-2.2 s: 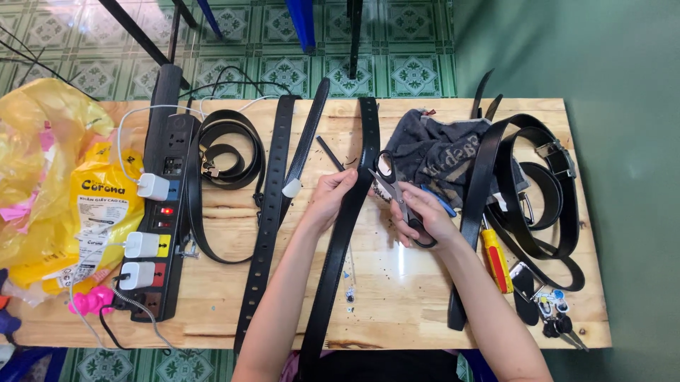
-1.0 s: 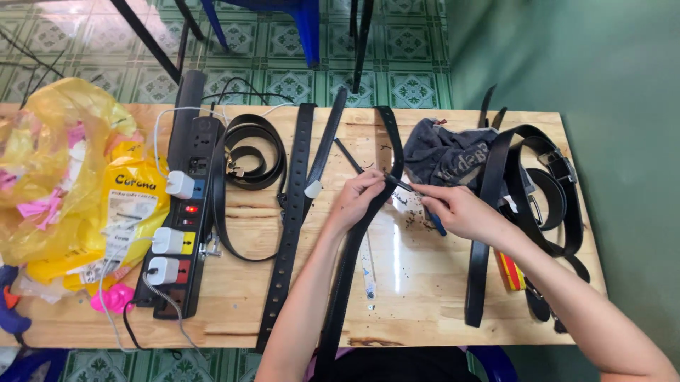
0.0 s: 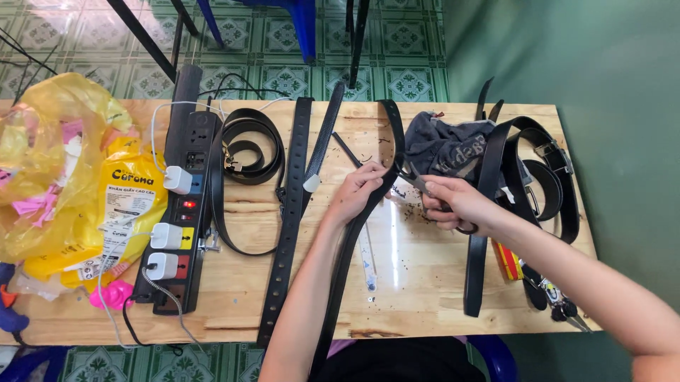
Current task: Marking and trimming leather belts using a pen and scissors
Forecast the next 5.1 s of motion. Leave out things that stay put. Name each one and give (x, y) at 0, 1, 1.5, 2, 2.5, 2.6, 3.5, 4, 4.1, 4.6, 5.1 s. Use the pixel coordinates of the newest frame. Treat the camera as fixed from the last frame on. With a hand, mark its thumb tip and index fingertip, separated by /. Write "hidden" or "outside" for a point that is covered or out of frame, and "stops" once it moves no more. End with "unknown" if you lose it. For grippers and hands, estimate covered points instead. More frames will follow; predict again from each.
long black leather belt strap: (354, 226) (352, 225) (356, 219) (365, 210) (367, 206) (367, 206) (367, 211) (366, 212) (362, 212) (360, 213) (353, 213)
black-handled scissors: (423, 186) (413, 182) (433, 191) (435, 169) (432, 170) (433, 169) (431, 174) (430, 179) (426, 178) (427, 179) (421, 182)
left hand: (386, 180)/(398, 173) (383, 183)/(395, 181) (376, 171)/(386, 162) (381, 174)/(391, 164) (377, 172)/(387, 162) (377, 172)/(387, 162) (384, 172)/(390, 160) (380, 170)/(388, 159) (378, 173)/(386, 162) (379, 170)/(386, 159) (372, 159)/(384, 156)
right hand: (425, 185)/(414, 172) (426, 187)/(410, 177) (437, 187)/(421, 175) (442, 169)/(425, 156) (437, 173)/(421, 158) (437, 173)/(422, 157) (433, 179)/(424, 161) (435, 180)/(421, 163) (432, 181)/(417, 166) (434, 178)/(417, 159) (429, 194)/(417, 170)

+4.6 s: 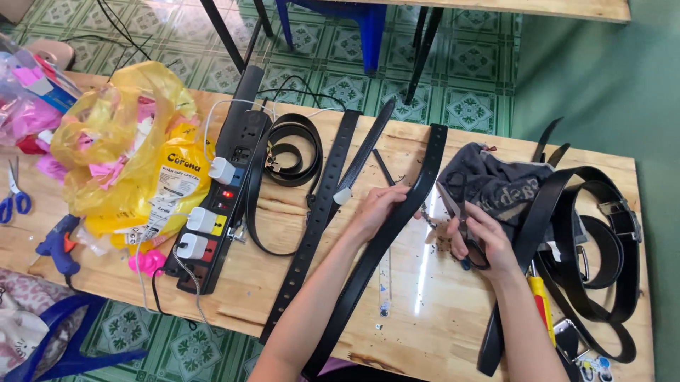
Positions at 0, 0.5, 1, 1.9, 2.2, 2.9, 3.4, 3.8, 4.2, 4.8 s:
black-handled scissors: (461, 220) (453, 222) (445, 223) stops
left hand: (411, 200)/(421, 190) (406, 188)/(419, 187) (405, 189)/(417, 186) (405, 190)/(413, 185) (407, 190)/(414, 186) (413, 195)/(418, 202) (413, 192)/(421, 193) (415, 191)/(422, 200) (412, 190)/(417, 208) (412, 195)/(419, 212)
right hand: (469, 220)/(454, 197) (459, 236)/(451, 208) (449, 237)/(441, 210) (449, 236)/(440, 207) (450, 236)/(443, 209) (454, 237)/(443, 211) stops

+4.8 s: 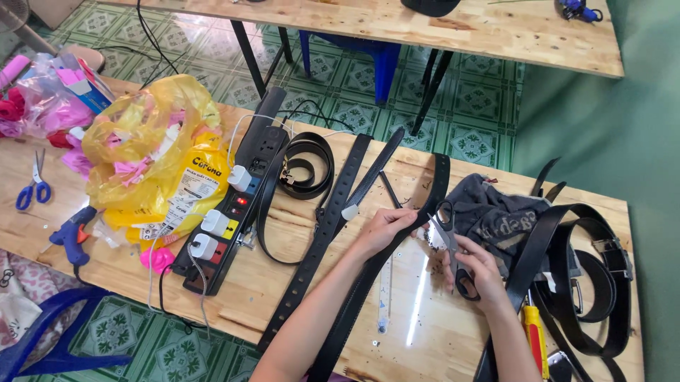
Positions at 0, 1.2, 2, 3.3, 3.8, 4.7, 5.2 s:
black-handled scissors: (449, 244) (450, 239) (432, 227) (443, 228) (445, 228) (438, 226) (438, 222)
left hand: (419, 213)/(424, 230) (416, 211)/(423, 222) (406, 215)/(421, 218) (418, 218)/(422, 198) stops
right hand: (456, 253)/(447, 235) (454, 248)/(446, 232) (445, 240)/(431, 224) (450, 230)/(437, 218) (456, 238)/(449, 223) (444, 234)/(437, 221) (445, 233)/(436, 222)

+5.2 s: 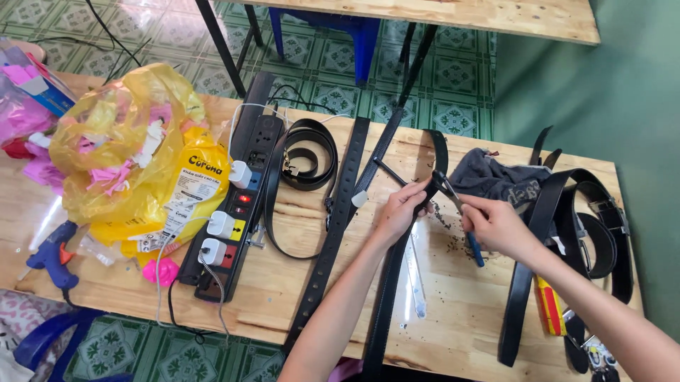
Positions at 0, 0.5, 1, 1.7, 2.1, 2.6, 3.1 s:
black-handled scissors: (455, 198) (463, 199) (462, 191) (445, 189) (453, 189) (448, 186) (459, 190)
right hand: (463, 209)/(452, 199) (480, 208)/(473, 201) (473, 201)/(475, 197) (473, 199)/(463, 194) (464, 198)/(461, 200) (469, 193)/(463, 197) (468, 199)/(462, 195)

